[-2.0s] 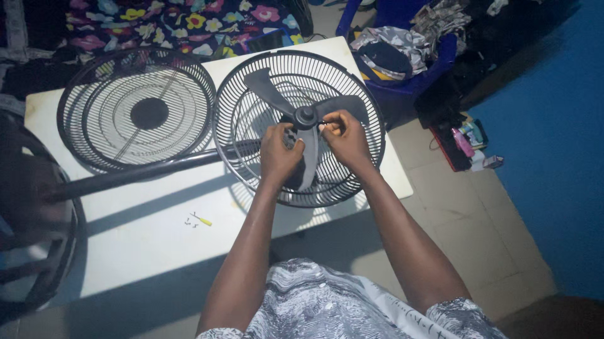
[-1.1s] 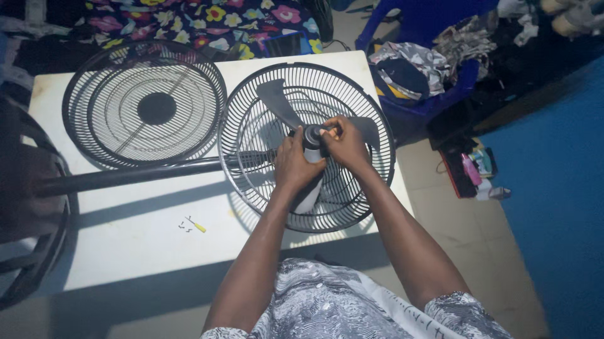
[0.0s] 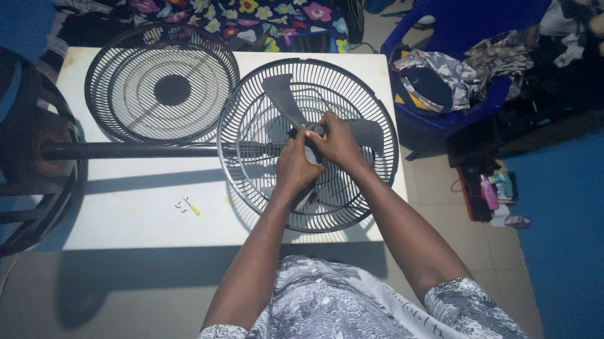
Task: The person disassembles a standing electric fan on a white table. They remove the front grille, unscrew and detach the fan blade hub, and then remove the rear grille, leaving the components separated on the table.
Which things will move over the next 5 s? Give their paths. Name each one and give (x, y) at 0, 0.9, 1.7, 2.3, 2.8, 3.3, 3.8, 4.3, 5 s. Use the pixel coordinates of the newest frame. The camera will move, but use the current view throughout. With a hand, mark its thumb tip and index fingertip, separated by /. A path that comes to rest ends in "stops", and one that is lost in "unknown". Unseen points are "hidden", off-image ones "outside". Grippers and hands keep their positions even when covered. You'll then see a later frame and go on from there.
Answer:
right hand: (307, 134)/(322, 128) (311, 137)/(322, 131) (306, 131)/(324, 137) (307, 131)/(325, 138) (309, 134)/(323, 136) (312, 137)/(326, 134) (312, 145)/(325, 130) (312, 136)/(326, 131) (310, 130)/(327, 136)

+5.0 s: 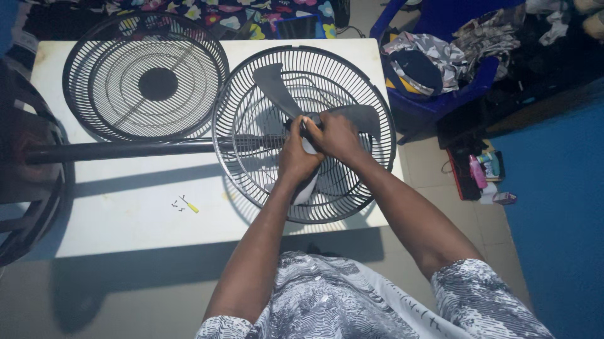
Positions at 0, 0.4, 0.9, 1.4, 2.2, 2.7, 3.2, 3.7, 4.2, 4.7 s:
right hand: (306, 122)/(323, 128) (311, 128)/(315, 116) (302, 120)/(319, 116) (307, 128)/(315, 118) (312, 130)/(312, 117) (306, 130)/(312, 114) (317, 129)/(313, 115) (322, 129)/(312, 114) (325, 128)/(319, 116) (324, 127)/(317, 118)

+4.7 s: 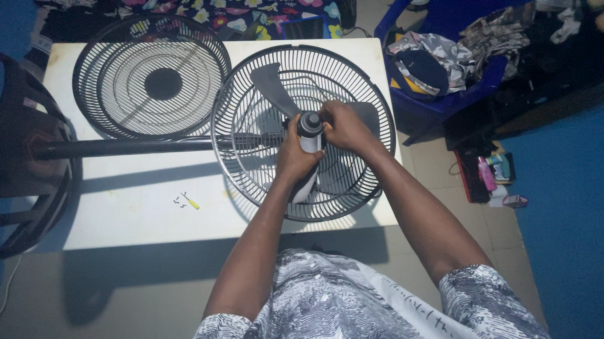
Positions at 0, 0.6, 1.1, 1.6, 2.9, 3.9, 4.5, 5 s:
right hand: (328, 125)/(320, 116) (328, 125)/(322, 115) (319, 129)/(313, 112) (316, 127)/(324, 116) (313, 125)/(317, 115) (314, 128)/(313, 111) (314, 127)/(316, 110) (310, 125)/(322, 116)

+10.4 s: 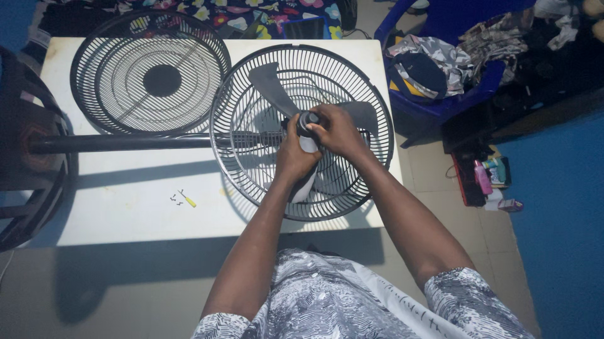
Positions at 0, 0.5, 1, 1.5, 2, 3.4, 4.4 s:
round black fan blade cap nut: (310, 120) (313, 115) (330, 104) (322, 115) (289, 123) (134, 200) (158, 200)
left hand: (321, 154)/(295, 113) (321, 154)/(293, 114) (309, 139)/(288, 116) (309, 114)/(307, 111) (288, 119)/(285, 119) (202, 184)/(202, 184) (198, 201)/(197, 200)
right hand: (307, 127)/(312, 109) (307, 112)/(314, 106) (342, 105)/(328, 105) (329, 112)/(315, 115) (315, 110)/(304, 119) (239, 175)/(240, 175) (241, 182)/(244, 184)

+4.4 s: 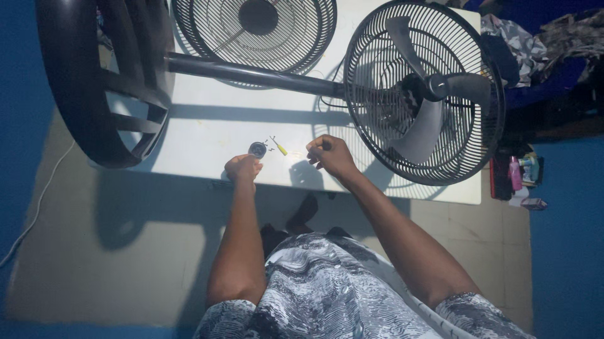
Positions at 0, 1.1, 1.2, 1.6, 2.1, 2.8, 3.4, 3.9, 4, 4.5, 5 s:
round black fan blade cap nut: (258, 150) (262, 150) (253, 143) (253, 143) (253, 143) (253, 143) (253, 143) (253, 143) (253, 143) (253, 143) (219, 143)
left hand: (253, 158)/(252, 158) (257, 160)/(249, 150) (255, 157)/(246, 146) (259, 131)/(250, 114) (286, 107)/(279, 85) (353, 95)/(349, 75) (366, 95)/(364, 77) (300, 90)/(298, 72) (282, 91)/(278, 76) (218, 109)/(214, 93) (205, 111)/(204, 95)
right hand: (308, 147)/(310, 149) (307, 142)/(308, 145) (307, 141)/(308, 143) (310, 130)/(308, 129) (322, 117)/(320, 113) (388, 110)/(384, 105) (409, 95)/(405, 92) (352, 85)/(350, 81) (332, 91)/(329, 87) (244, 146)/(248, 134) (241, 145)/(243, 130)

